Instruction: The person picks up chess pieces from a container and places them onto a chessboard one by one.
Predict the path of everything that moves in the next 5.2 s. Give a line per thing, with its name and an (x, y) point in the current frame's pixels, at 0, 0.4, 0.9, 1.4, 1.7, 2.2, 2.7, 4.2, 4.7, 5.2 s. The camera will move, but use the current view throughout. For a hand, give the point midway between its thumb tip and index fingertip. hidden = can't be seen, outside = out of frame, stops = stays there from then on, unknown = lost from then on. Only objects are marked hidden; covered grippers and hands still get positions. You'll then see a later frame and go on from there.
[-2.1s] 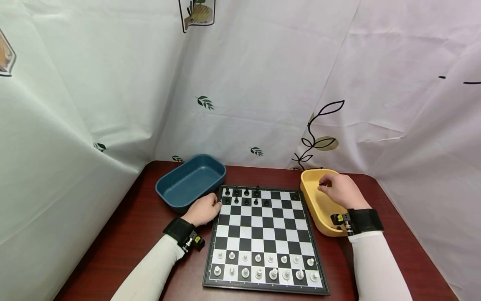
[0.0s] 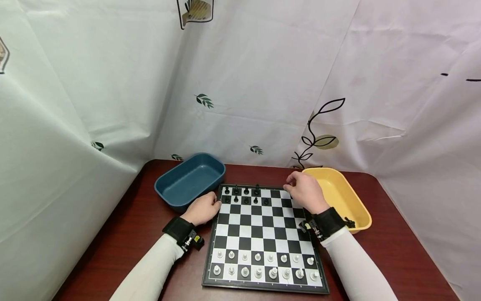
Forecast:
right hand: (289, 186) (288, 188) (286, 191) (286, 191) (288, 187) (309, 177) (327, 187) (344, 218) (345, 214) unknown

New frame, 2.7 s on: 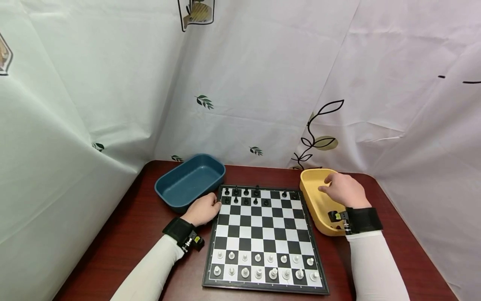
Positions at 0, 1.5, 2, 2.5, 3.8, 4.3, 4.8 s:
right hand: (326, 187) (343, 218) (344, 215) unknown

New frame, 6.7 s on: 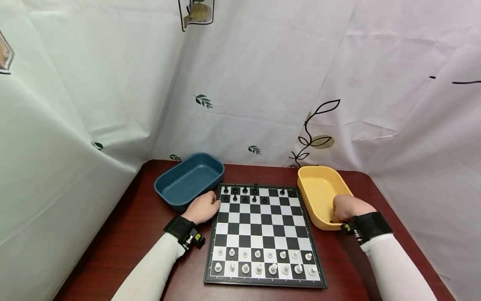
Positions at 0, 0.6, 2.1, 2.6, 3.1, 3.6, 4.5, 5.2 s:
black chess pawn: hidden hidden (294, 190) (280, 196) (276, 200) stops
right hand: (345, 218) (337, 217) (294, 187) (280, 194) (276, 200) (275, 200) (276, 199) (292, 188)

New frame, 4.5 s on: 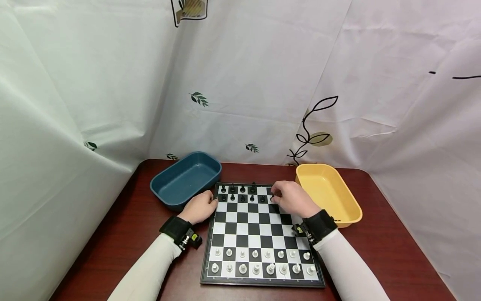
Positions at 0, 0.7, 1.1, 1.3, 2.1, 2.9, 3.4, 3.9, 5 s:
right hand: (274, 198) (290, 186) (307, 183) (314, 186) (323, 210) (331, 220) (327, 219) (326, 217) (327, 215)

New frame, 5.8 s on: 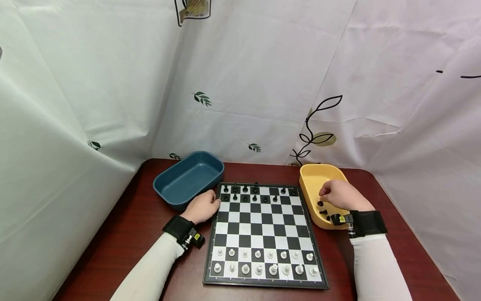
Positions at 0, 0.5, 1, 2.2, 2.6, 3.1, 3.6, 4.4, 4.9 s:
tall black chess piece: (321, 201) (314, 189) (304, 184) (266, 188) stops
right hand: (324, 200) (317, 187) (309, 182) (268, 188) (267, 189) (266, 190) (266, 189) (302, 183) (321, 192)

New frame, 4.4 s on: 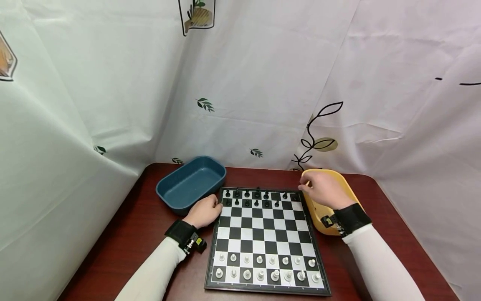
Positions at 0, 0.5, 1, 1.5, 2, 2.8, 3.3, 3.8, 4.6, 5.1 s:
black chess pawn: (317, 208) (317, 208) (317, 208) (317, 206) (317, 203) (318, 197) (312, 189) (300, 190) hidden hidden
right hand: (304, 187) (322, 197) (319, 207) (321, 211) (321, 208) (319, 202) (315, 190) (303, 190) (289, 203) (289, 204)

